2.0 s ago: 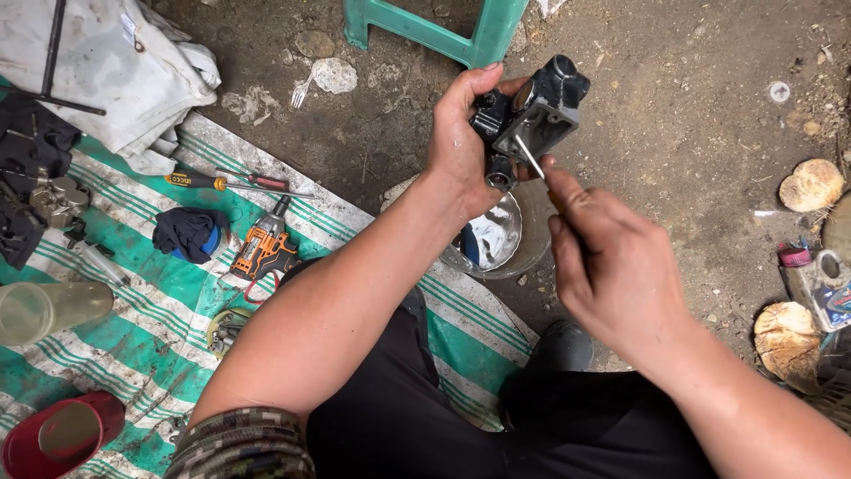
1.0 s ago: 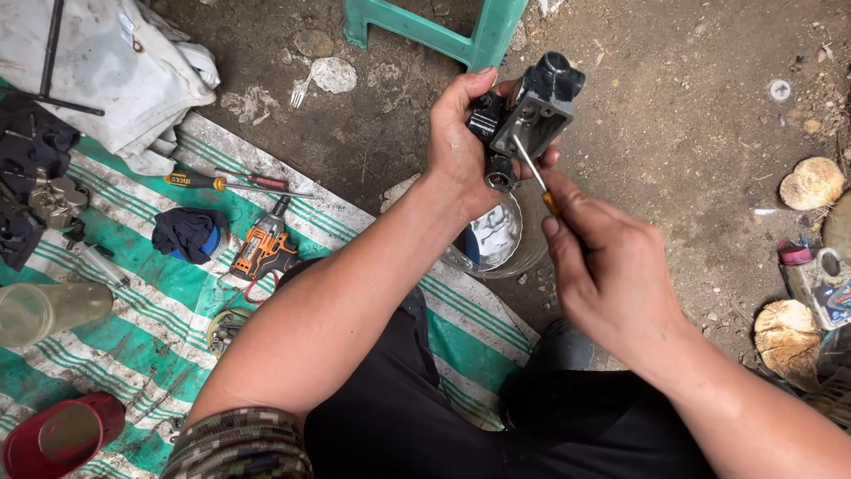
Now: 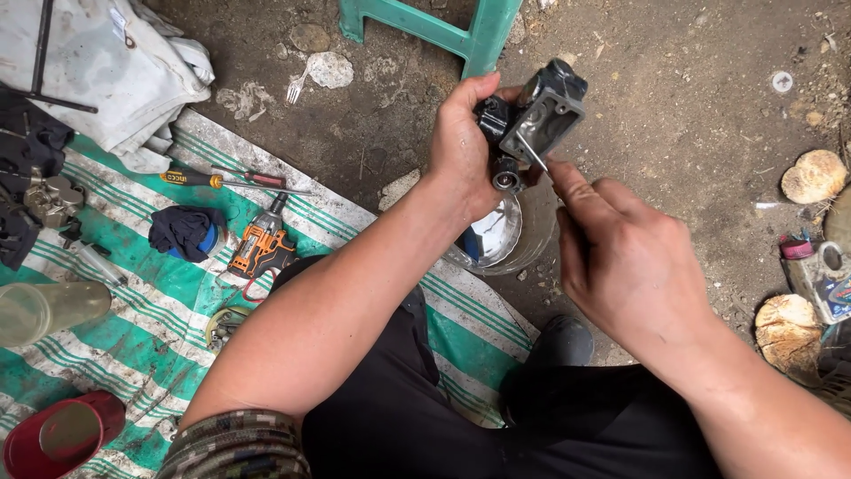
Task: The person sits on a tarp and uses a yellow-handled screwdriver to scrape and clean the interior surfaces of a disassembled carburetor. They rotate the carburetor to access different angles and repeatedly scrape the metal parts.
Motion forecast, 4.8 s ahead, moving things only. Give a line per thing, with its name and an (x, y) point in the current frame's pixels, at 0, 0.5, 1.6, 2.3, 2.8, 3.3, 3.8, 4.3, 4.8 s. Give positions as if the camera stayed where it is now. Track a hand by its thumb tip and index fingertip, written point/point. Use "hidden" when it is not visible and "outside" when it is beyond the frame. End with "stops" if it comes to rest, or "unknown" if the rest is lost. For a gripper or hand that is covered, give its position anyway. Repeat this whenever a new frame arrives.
black metal carburetor body: (532, 122) (541, 138) (539, 143) (534, 139) (527, 142) (537, 137) (526, 137) (499, 182) (487, 202)
yellow-handled screwdriver with bent tip: (560, 185) (579, 179) (580, 177) (572, 179) (595, 177) (590, 169) (585, 173) (643, 195) (629, 211)
left hand: (493, 75)/(524, 97) (510, 84)/(536, 114) (512, 77)/(529, 92) (505, 79)/(520, 87) (499, 78)/(521, 108) (495, 76)/(531, 114) (490, 82)/(523, 112) (490, 209)/(477, 197) (493, 236)/(496, 210)
right hand: (564, 217)/(551, 156) (596, 188)/(576, 164) (591, 195)/(584, 165) (585, 188)/(580, 160) (607, 189)/(604, 159) (606, 215)/(598, 168) (594, 205)/(585, 163) (656, 209)/(630, 202) (652, 234)/(638, 230)

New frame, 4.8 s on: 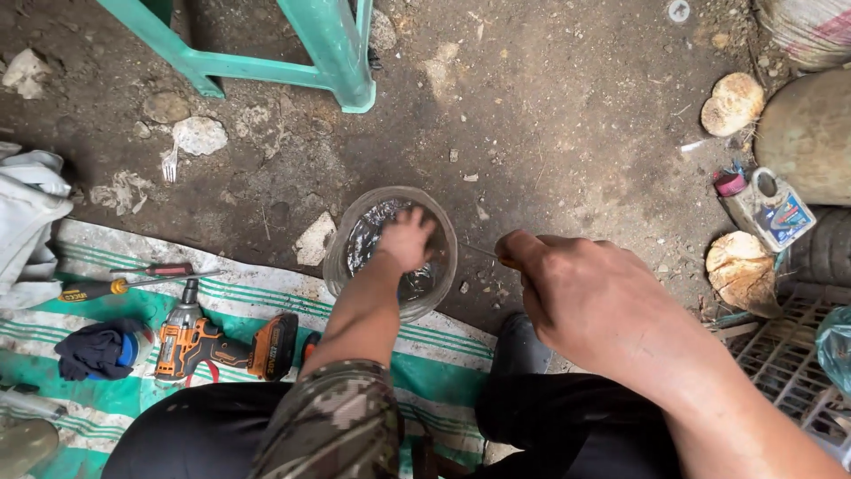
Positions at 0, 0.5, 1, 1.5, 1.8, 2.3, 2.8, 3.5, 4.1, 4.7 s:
black metal carburetor body: (415, 221) (414, 230) (412, 246) (449, 289) (446, 291) (432, 272) (422, 288) (408, 278) (371, 294) (360, 306)
yellow-handled screwdriver with bent tip: (503, 257) (498, 265) (523, 228) (509, 220) (505, 256) (536, 243) (494, 299) (496, 347) (454, 340) (453, 344)
left hand: (430, 254)/(427, 225) (427, 251)/(429, 216) (400, 268)/(419, 218) (447, 317)/(463, 234) (427, 293)/(445, 231) (461, 331)/(409, 219) (388, 259)/(429, 237) (380, 263)/(408, 236) (320, 281)/(371, 249) (315, 306)/(361, 258)
right hand: (527, 281)/(517, 273) (530, 289)/(514, 284) (540, 259)/(534, 245) (467, 292)/(500, 260) (464, 321)/(480, 289) (460, 312)/(512, 290) (428, 352)/(477, 340) (514, 380)/(499, 338) (470, 359)/(450, 318) (470, 362)/(448, 324)

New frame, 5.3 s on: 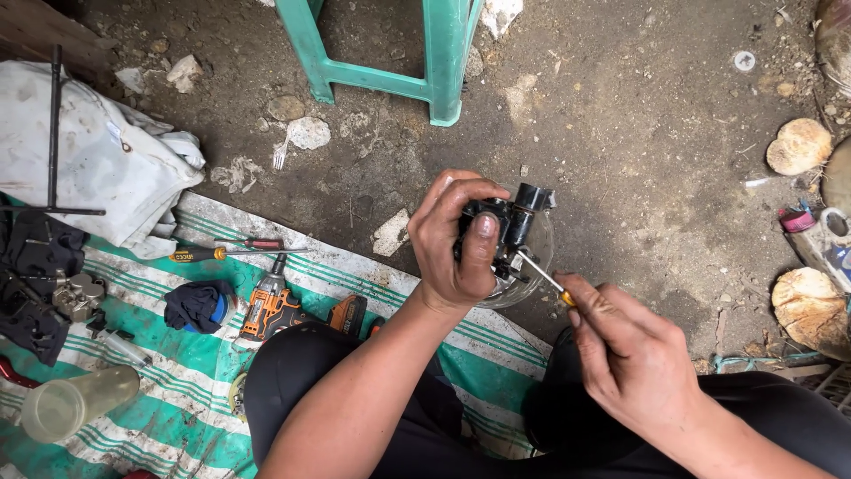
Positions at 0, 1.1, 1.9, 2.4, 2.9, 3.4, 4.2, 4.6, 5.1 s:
black metal carburetor body: (507, 226) (513, 228) (517, 247) (521, 254) (518, 252) (515, 250) (509, 244) (505, 237) (507, 236)
yellow-handled screwdriver with bent tip: (564, 294) (554, 296) (559, 322) (558, 318) (561, 318) (544, 318) (555, 294) (553, 287) (547, 284)
left hand: (485, 218)/(502, 196) (476, 208)/(513, 202) (493, 221)/(530, 219) (513, 218)/(538, 229) (512, 219)/(537, 229) (502, 220)/(528, 225) (498, 203)/(518, 215) (489, 195)/(513, 208) (484, 190)/(517, 210)
right hand: (579, 315)/(562, 276) (560, 317)/(547, 283) (576, 350)/(551, 303) (569, 344)/(551, 301) (572, 355)/(560, 299) (555, 346)/(540, 296) (570, 321)/(553, 274) (568, 312)/(549, 267) (557, 307)/(546, 261)

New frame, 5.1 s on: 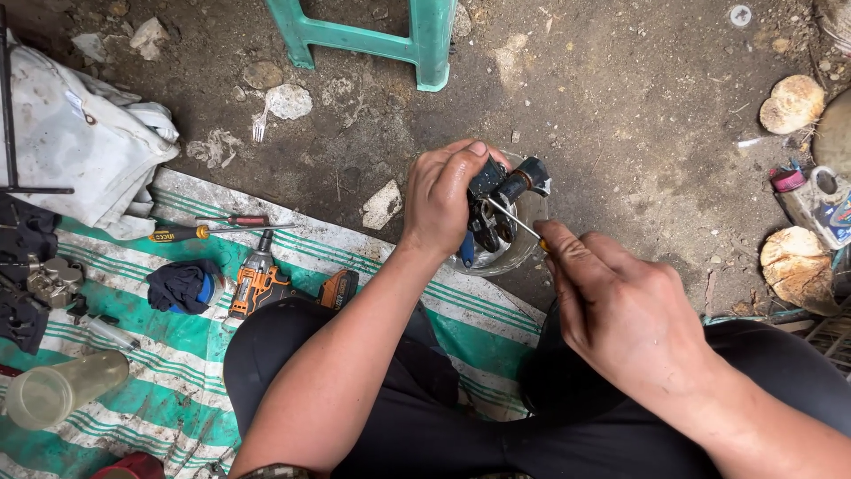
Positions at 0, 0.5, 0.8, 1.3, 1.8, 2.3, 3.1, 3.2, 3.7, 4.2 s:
black metal carburetor body: (500, 196) (496, 192) (492, 188) (489, 184) (491, 187) (485, 186) stops
left hand: (475, 146)/(510, 169) (464, 156)/(505, 162) (458, 158)/(499, 161) (455, 157)/(492, 155) (463, 160)/(494, 156) (459, 155)/(488, 152) stops
right hand: (553, 267)/(542, 220) (544, 280)/(525, 235) (538, 279)/(533, 229) (550, 279)/(544, 230) (560, 278)/(538, 232) (557, 274)/(541, 226) (556, 272)/(536, 230) stops

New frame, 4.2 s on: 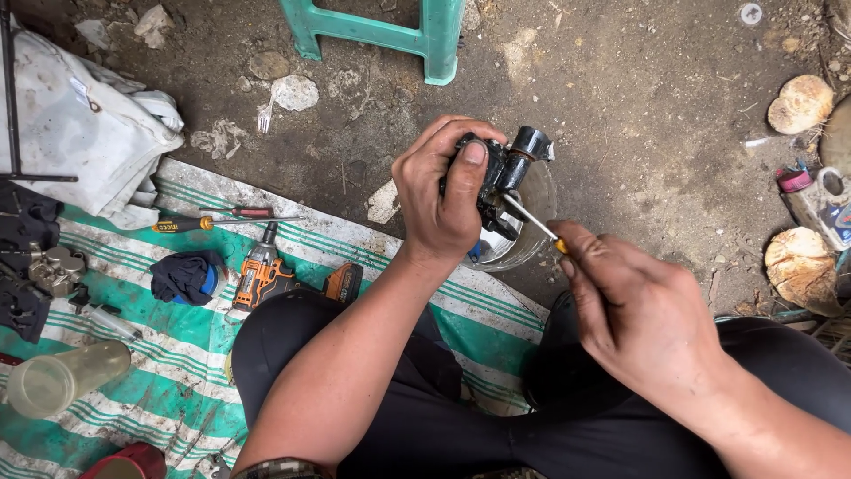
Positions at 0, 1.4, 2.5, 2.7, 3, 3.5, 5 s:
black metal carburetor body: (501, 176) (501, 173) hidden hidden (481, 179) (492, 173) (531, 182)
yellow-handled screwdriver with bent tip: (560, 243) (565, 245) (615, 218) (617, 217) (627, 209) (631, 210) (583, 242)
left hand: (473, 143)/(501, 142) (481, 139)/(501, 140) (487, 225)/(491, 203) (503, 223)/(500, 198) (495, 222)/(504, 194) (501, 166)/(495, 156) (530, 161)/(535, 157)
right hand: (571, 266)/(553, 226) (576, 271)/(557, 230) (618, 231)/(625, 249) (632, 232)/(623, 242) (647, 220)/(632, 231) (651, 229)/(627, 220) (595, 264)/(579, 218)

